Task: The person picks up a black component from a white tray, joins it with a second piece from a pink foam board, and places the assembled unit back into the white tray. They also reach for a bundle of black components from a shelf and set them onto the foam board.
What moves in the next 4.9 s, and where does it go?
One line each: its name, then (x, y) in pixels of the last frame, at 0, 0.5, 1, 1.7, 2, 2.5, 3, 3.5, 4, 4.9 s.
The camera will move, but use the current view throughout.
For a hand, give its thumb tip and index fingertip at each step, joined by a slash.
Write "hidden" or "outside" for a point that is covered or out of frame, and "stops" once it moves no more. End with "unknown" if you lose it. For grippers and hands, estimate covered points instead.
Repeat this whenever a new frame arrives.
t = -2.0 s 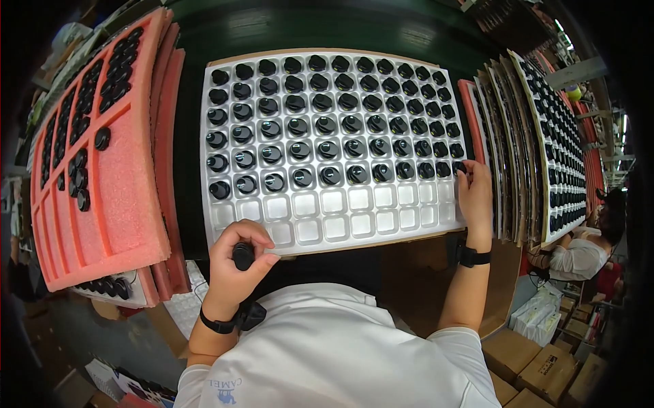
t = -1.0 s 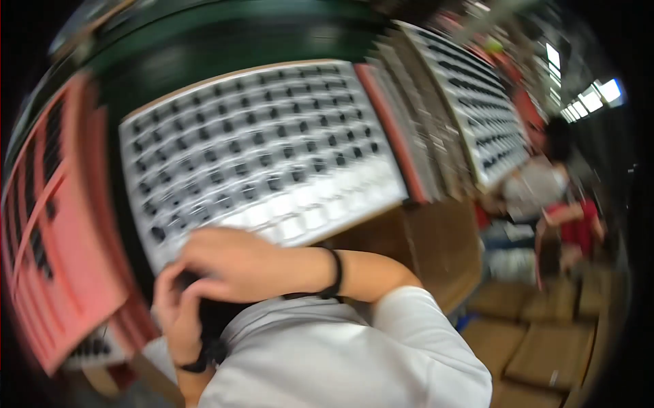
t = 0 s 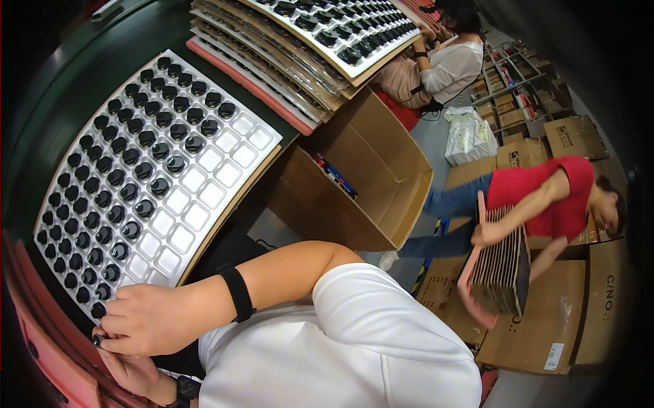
black cylindrical tool: hidden hidden (131, 350) (143, 344) (144, 349) (136, 359) (136, 360) (143, 355) (146, 357) (141, 362)
round black component: hidden hidden hidden hidden hidden (134, 346) (143, 339) (142, 331) (141, 337) (135, 344)
black oval piece with logo: hidden hidden hidden hidden hidden hidden (129, 304) (134, 319) (140, 328) (138, 335)
left hand: (102, 351)/(100, 324) (123, 361)/(107, 327) (128, 358)/(130, 336) (148, 332)/(140, 330) (153, 338)/(146, 342) (144, 349)/(130, 334) (143, 355)/(138, 325) (155, 337)/(130, 326) (161, 341)/(129, 335) (155, 348)/(128, 338)
right hand: (137, 352)/(119, 340) (135, 363)/(115, 347) (63, 332)/(43, 326) unknown

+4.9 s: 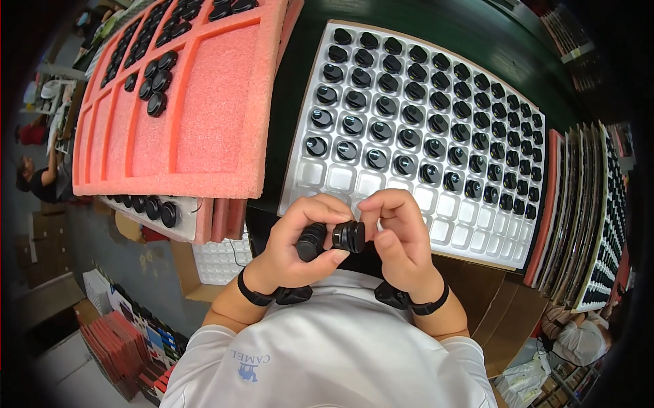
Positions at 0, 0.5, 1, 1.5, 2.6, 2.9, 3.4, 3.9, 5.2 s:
black cylindrical tool: (311, 241) (299, 230) (283, 216) (295, 208) (303, 219) (287, 228) (305, 230) (314, 230) (305, 234)
round black component: (346, 237) (331, 223) (314, 172) stops
round black component: (156, 104) (156, 104) (156, 104) (156, 104) (156, 102) (235, 224) (334, 236) (341, 226) (334, 231)
black oval piece with logo: (360, 237) (343, 221) hidden hidden hidden hidden hidden hidden hidden
black oval piece with logo: hidden hidden hidden hidden hidden hidden (345, 241) (379, 217) (360, 224)
left hand: (344, 256)/(341, 219) (332, 243)/(326, 208) (282, 223)/(290, 201) (297, 213)/(293, 181) (303, 227)/(317, 209) (297, 234)/(308, 206) (322, 246)/(343, 216) (341, 241)/(342, 207) (337, 254)/(328, 218)
right hand: (375, 232)/(367, 206) (345, 233)/(342, 210) (322, 181)/(324, 165) (304, 212)/(310, 195) (160, 102)/(162, 84) (266, 230)/(233, 201) (346, 249)/(344, 226) (398, 206)/(367, 200) (359, 218)/(349, 205)

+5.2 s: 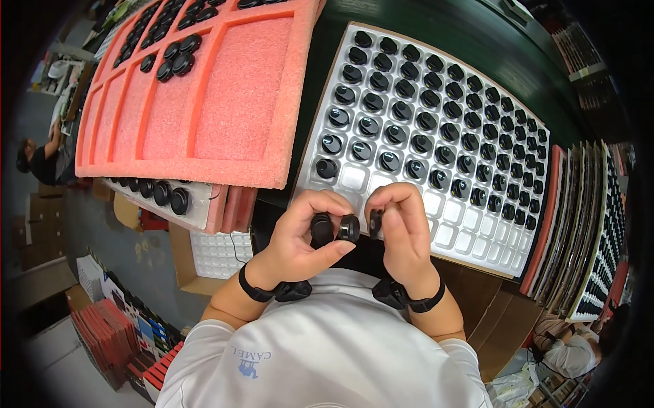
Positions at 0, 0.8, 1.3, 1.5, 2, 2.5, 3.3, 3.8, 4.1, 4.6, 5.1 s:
black cylindrical tool: (321, 230) (315, 220) (305, 208) (307, 205) hidden hidden (327, 207) (311, 221) (303, 221) (315, 223) (338, 220)
round black component: (348, 228) (341, 216) (358, 180) (356, 177) (354, 177) hidden hidden hidden hidden (355, 179) (355, 179)
round black component: outside outside outside outside outside outside outside outside outside (349, 234) (365, 225)
black oval piece with logo: (375, 222) (352, 217) hidden hidden hidden hidden hidden hidden hidden hidden hidden
left hand: (350, 251)/(345, 214) (342, 235)/(337, 199) (301, 215)/(315, 192) (304, 214)/(313, 187) (326, 183)/(319, 160) (324, 180)/(319, 161) (351, 217)/(342, 178) (336, 220)/(333, 216) (329, 221)/(326, 218) (343, 232)/(352, 206) (362, 233)/(373, 206)
right hand: (375, 216)/(366, 203) (352, 229)/(351, 206) (363, 189)/(369, 174) (356, 186)/(365, 171) (356, 188)/(363, 171) unknown

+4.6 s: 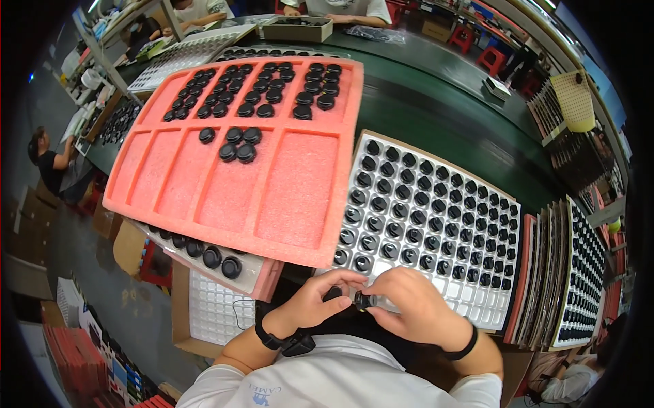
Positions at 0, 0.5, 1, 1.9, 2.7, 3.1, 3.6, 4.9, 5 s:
black cylindrical tool: (332, 295) (350, 292) (358, 291) (355, 304) hidden hidden hidden hidden hidden
round black component: (363, 300) (372, 296) (378, 290) (372, 306) (381, 320) (383, 323) (371, 321) (368, 311) (356, 302)
black oval piece with logo: hidden hidden (404, 286) (409, 289) (385, 299) (385, 298) (382, 296) (394, 284) (405, 279)
left hand: (354, 302)/(361, 282) (369, 302)/(376, 282) (369, 294)/(383, 280) (371, 310)/(378, 293) (383, 303)/(392, 319) (385, 312)/(392, 322) (376, 297)/(381, 322) (372, 287)/(378, 308) (354, 277)/(367, 304)
right hand: (375, 309)/(369, 293) (381, 307)/(383, 290) (417, 282)/(394, 271) (425, 282)/(403, 274) (398, 295)/(379, 288) (398, 292)/(381, 289) (397, 291)/(378, 285) (405, 276)/(384, 270) (418, 271)/(399, 262)

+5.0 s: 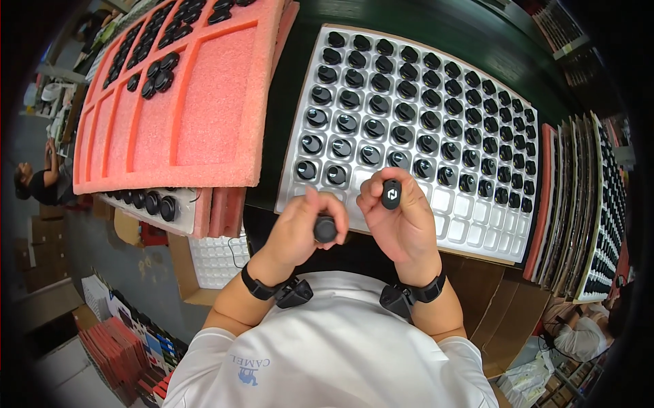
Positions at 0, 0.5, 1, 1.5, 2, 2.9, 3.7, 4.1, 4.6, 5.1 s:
black cylindrical tool: hidden (310, 229) (313, 219) (315, 227) (316, 227) (316, 229) (318, 223) (319, 212) (324, 212) (330, 217)
round black component: (325, 230) (316, 215) (338, 219) (343, 224) (344, 222) (346, 226) (344, 223) (380, 185) (365, 182) (363, 179)
black oval piece with logo: (391, 194) (400, 196) (387, 208) (355, 225) (356, 218) (358, 225) (354, 222) hidden hidden hidden
left hand: (316, 196)/(344, 230) (288, 185)/(331, 210) (329, 234)/(345, 204) (344, 242)/(339, 203) (344, 240)/(339, 207) (347, 244)/(340, 211) (337, 230)/(342, 210) (325, 224)/(331, 196) (330, 227)/(326, 194) (337, 229)/(330, 187)
right hand: (409, 183)/(379, 170) (425, 185)/(392, 168) (409, 194)/(378, 190) (364, 225)/(360, 204) (370, 214)/(355, 201) (366, 218)/(354, 205) (352, 235)/(357, 210) (382, 194)/(390, 179) (369, 188)/(377, 176) (344, 223)/(340, 204)

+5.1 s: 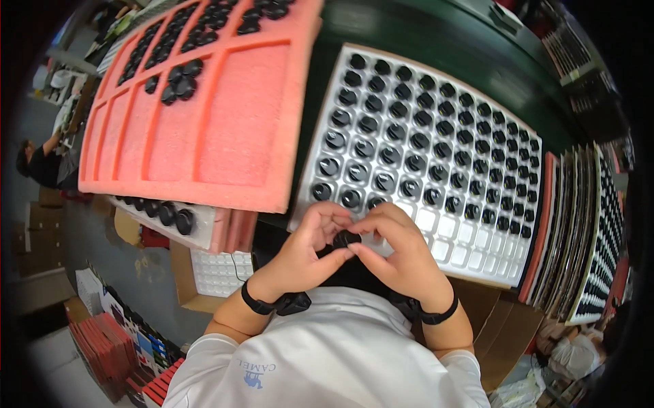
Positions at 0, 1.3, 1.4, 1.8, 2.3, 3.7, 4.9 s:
black cylindrical tool: (344, 241) hidden hidden hidden hidden (389, 234) (368, 250)
round black component: (186, 89) (185, 90) (176, 93) (293, 239) (377, 249) (410, 235) (397, 250)
black oval piece with logo: hidden hidden hidden hidden hidden (441, 241) (412, 245)
left hand: (349, 252)/(345, 212) (315, 251)/(323, 252) (315, 250)/(322, 250) (318, 252)/(323, 243) (367, 249)/(373, 225) (397, 236)/(412, 221) (393, 270)/(397, 235)
right hand: (357, 248)/(356, 230) (195, 88)/(193, 74) (190, 93)/(191, 77) (303, 253)/(299, 220) (383, 268)/(396, 247) (461, 226)/(433, 225) (414, 242)/(408, 226)

